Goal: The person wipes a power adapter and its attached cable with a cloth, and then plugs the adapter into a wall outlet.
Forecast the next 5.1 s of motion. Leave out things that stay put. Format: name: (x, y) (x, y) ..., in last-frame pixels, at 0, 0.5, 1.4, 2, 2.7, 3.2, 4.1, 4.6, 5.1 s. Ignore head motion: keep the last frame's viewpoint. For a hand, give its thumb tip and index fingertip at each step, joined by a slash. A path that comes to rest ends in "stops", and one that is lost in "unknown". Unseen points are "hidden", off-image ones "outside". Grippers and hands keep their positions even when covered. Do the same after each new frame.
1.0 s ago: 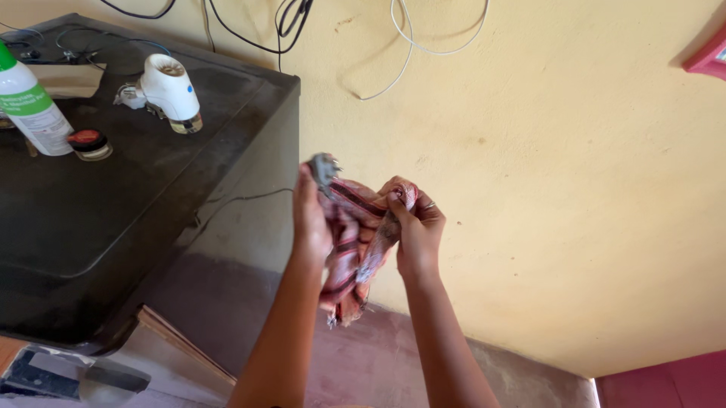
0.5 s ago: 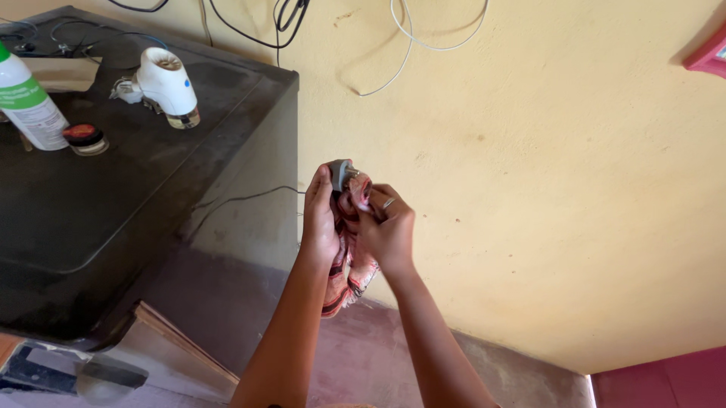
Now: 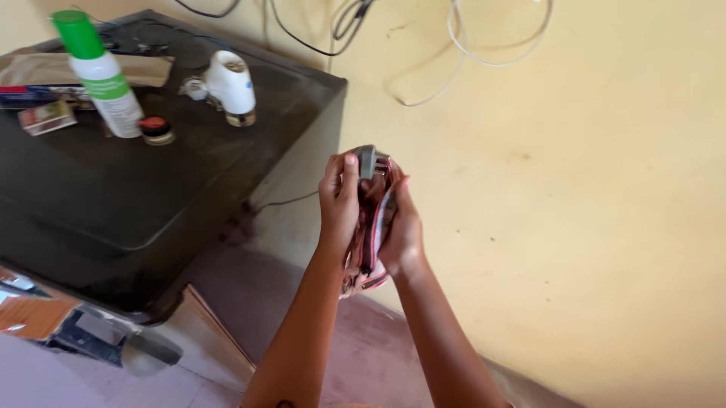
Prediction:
grey power adapter with cable: (366, 162) (301, 86) (302, 177) (227, 210) (225, 309) (208, 366) (302, 329) (282, 274) (311, 274)
pink striped cloth: (372, 232) (323, 263) (311, 289) (325, 274) (309, 331) (298, 333) (332, 264) (321, 323) (301, 305)
left hand: (353, 157)/(368, 160) (277, 87)/(304, 88) (295, 147)/(304, 162) (252, 202)/(248, 203) (252, 302)/(244, 299) (238, 339)/(223, 339) (315, 357)/(303, 344) (279, 294)/(276, 288) (304, 305)/(303, 298)
right hand: (406, 180)/(374, 164) (337, 166)/(317, 190) (292, 176)/(270, 180) (256, 198)/(239, 211) (236, 294)/(239, 289) (223, 317)/(224, 308) (313, 243)/(306, 236) (291, 279)/(269, 275) (292, 233)/(288, 234)

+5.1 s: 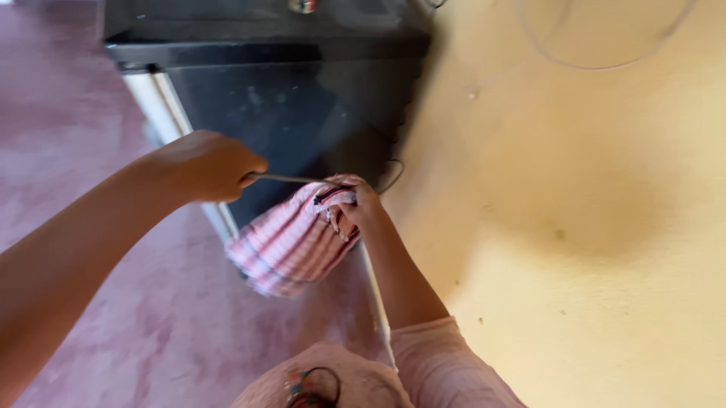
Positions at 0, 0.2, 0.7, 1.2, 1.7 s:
grey power adapter with cable: (263, 176) (283, 192) (303, 208) (329, 155) (318, 151)
pink striped cloth: (301, 236) (358, 239) (366, 211) (317, 192) (322, 225)
left hand: (231, 188)/(239, 185) (237, 200)/(261, 194) (259, 213)/(275, 204) (304, 146)/(310, 144) (305, 157)/(301, 147)
right hand: (346, 180)/(341, 177) (368, 182)/(363, 178) (383, 182)/(379, 178) (350, 160)/(351, 154) (381, 180)/(372, 178)

